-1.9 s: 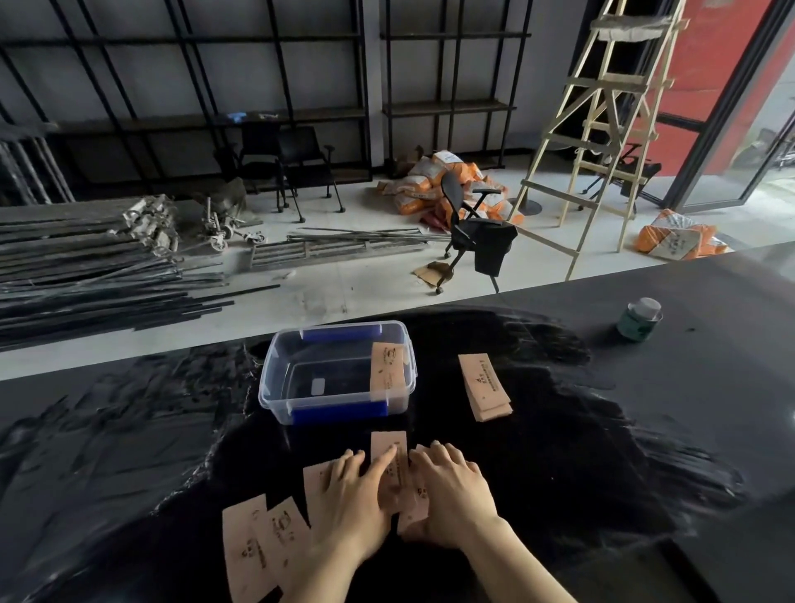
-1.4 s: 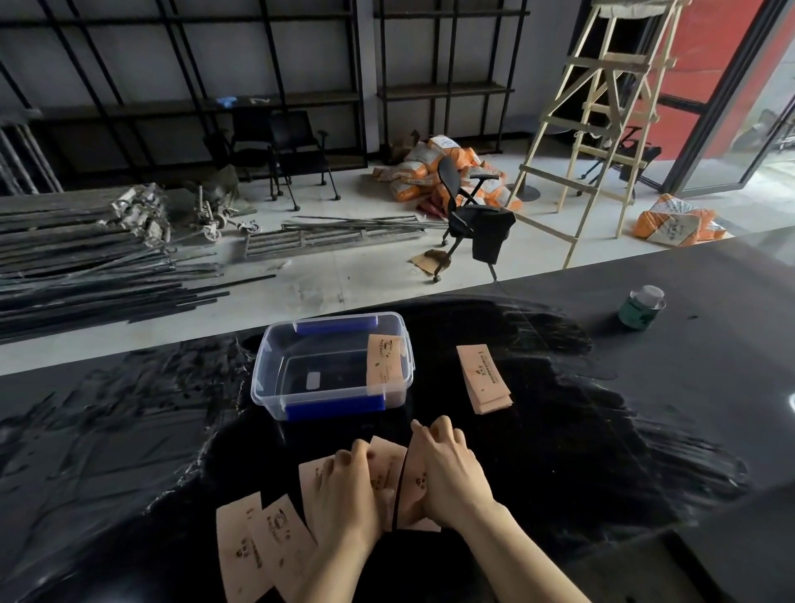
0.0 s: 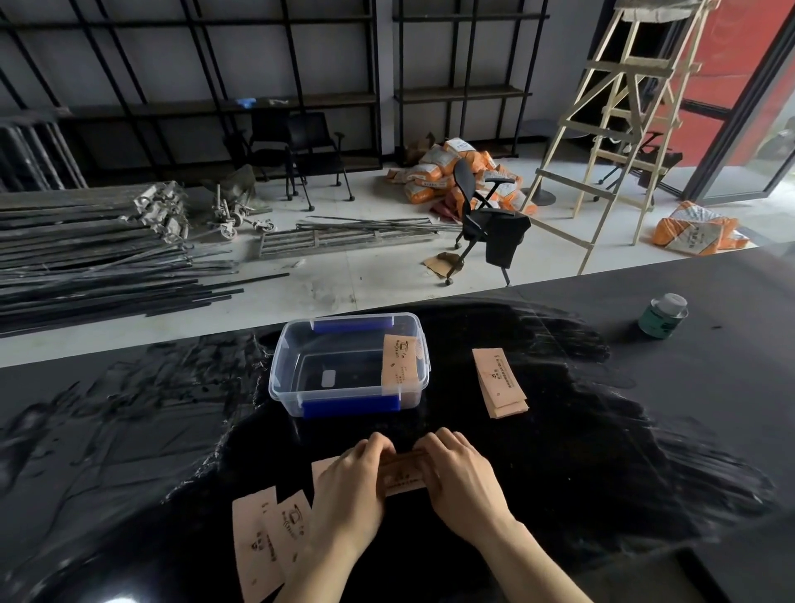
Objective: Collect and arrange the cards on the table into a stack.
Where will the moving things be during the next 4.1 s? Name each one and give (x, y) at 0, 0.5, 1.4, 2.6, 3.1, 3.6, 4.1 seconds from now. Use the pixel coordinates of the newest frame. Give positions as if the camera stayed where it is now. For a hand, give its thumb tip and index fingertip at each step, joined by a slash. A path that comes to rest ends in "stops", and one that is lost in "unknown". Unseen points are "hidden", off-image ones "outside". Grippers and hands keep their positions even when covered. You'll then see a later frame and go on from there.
stack of tan printed cards: (402, 472) (391, 476) (389, 483) (360, 469) (359, 483) (344, 481) (342, 486)
tan printed card: (325, 479) (341, 495) (369, 443) hidden hidden hidden hidden
tan printed card: (256, 542) (256, 542) (256, 542) (279, 487) hidden hidden hidden
tan printed card: (293, 531) (293, 531) (293, 531) (293, 531) (293, 531) (192, 555) (187, 522)
left hand: (389, 481)/(396, 451) (356, 489)/(316, 463) (344, 450)/(356, 431) (273, 469)/(276, 443) (347, 465)/(366, 448) (254, 502)/(181, 501) (248, 527)/(250, 458)
right hand: (420, 465)/(412, 448) (409, 460)/(405, 453) (414, 465)/(405, 456) (393, 465)/(379, 446) (381, 473)/(360, 437) (383, 465)/(368, 453) (379, 468)/(367, 457)

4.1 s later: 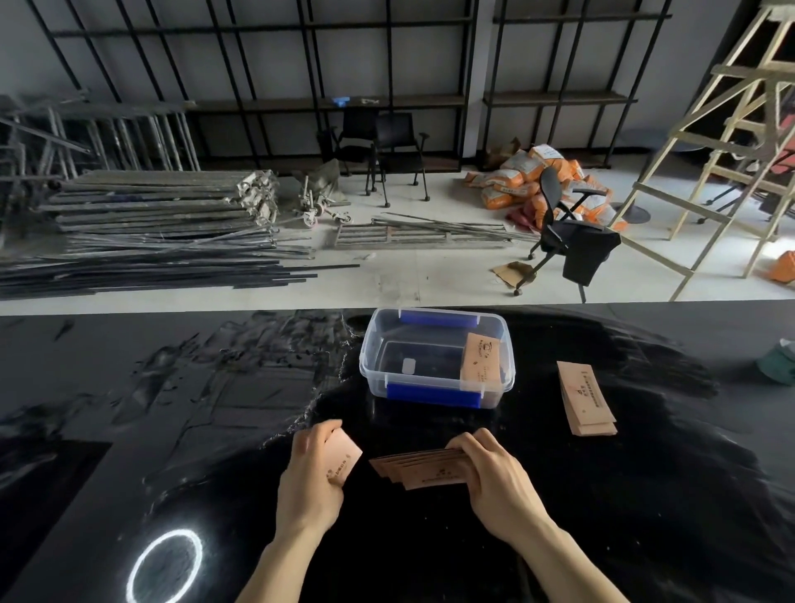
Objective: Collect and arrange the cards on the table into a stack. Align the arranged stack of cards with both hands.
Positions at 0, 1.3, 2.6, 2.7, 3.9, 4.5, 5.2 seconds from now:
stack of tan printed cards: (422, 468) (550, 407) (572, 397) (563, 400) (428, 456) (430, 474) (437, 466)
left hand: (331, 486)/(339, 424) (549, 429)/(533, 406) (581, 419)/(559, 393) (573, 422)/(546, 396) (427, 473)/(428, 428) (398, 439)/(427, 452) (411, 437)/(435, 450)
right hand: (459, 459)/(447, 446) (583, 419)/(600, 393) (585, 412)/(586, 412) (580, 418)/(574, 414) (441, 483)/(438, 435) (473, 439)/(422, 446) (469, 443)/(426, 449)

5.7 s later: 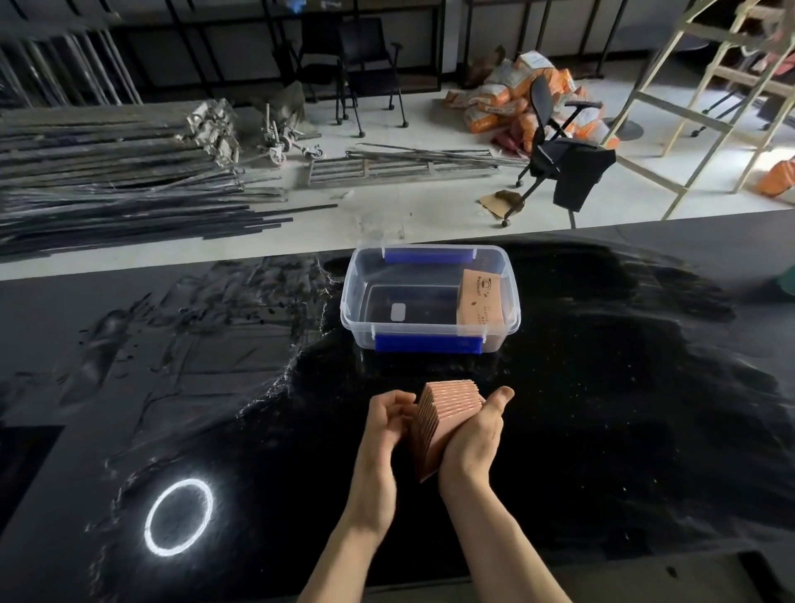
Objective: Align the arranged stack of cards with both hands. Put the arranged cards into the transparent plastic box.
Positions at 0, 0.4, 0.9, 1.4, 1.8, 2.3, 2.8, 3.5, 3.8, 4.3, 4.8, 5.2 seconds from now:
clear plastic box with blue latches: (430, 297) (430, 297) (430, 297) (430, 297) (430, 297) (430, 297) (430, 297) (430, 297) (430, 297) (430, 297) (432, 314) (432, 384)
stack of tan printed cards: (443, 420) (433, 424) (419, 420) (425, 404) (423, 405) (424, 408) (424, 407) (429, 381) (420, 383) (404, 373) (391, 340) (422, 363)
tan card stack with cup logo: (481, 300) (481, 300) (481, 300) (481, 300) (481, 300) (481, 300) (481, 300) (481, 300) (481, 300) (481, 300) (485, 316) (493, 379)
left hand: (410, 420)/(421, 407) (414, 451)/(416, 407) (415, 436)/(410, 394) (374, 376)/(391, 363) (371, 374)/(391, 367) (372, 380)/(391, 375) (432, 406)/(421, 370) (431, 399)/(416, 364) (429, 390)/(414, 371) (395, 376)/(397, 364) (384, 336)/(394, 340) (420, 354)/(401, 360)
right hand: (512, 389)/(444, 392) (526, 360)/(475, 358) (466, 370)/(457, 400) (469, 360)/(446, 383) (471, 358)/(442, 389) (470, 361)/(442, 388) (476, 362)/(442, 388) (448, 369)/(449, 355) (429, 384)/(429, 362) (426, 352)/(433, 340) (454, 358)/(435, 342) (464, 469)/(446, 453)

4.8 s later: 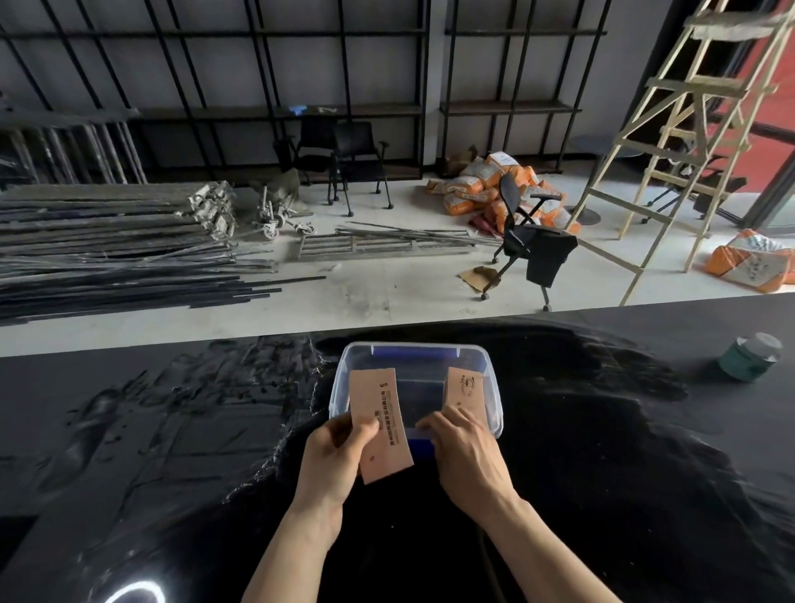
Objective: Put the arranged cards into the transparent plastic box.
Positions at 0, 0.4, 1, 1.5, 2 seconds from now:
clear plastic box with blue latches: (416, 395) (417, 466) (413, 472) stops
stack of tan printed cards: (379, 423) (408, 444) (427, 470) (432, 478) (435, 476)
tan card stack with cup logo: (465, 397) (476, 459) (476, 464) (470, 458) (471, 451)
left hand: (373, 419)/(381, 422) (406, 436)/(387, 441) (427, 466)/(403, 465) (411, 469)/(407, 486) (415, 469)/(417, 487)
right hand: (437, 439)/(419, 423) (448, 554)/(431, 537) (436, 576)/(431, 548) (467, 467)/(456, 448) (478, 471)/(468, 450)

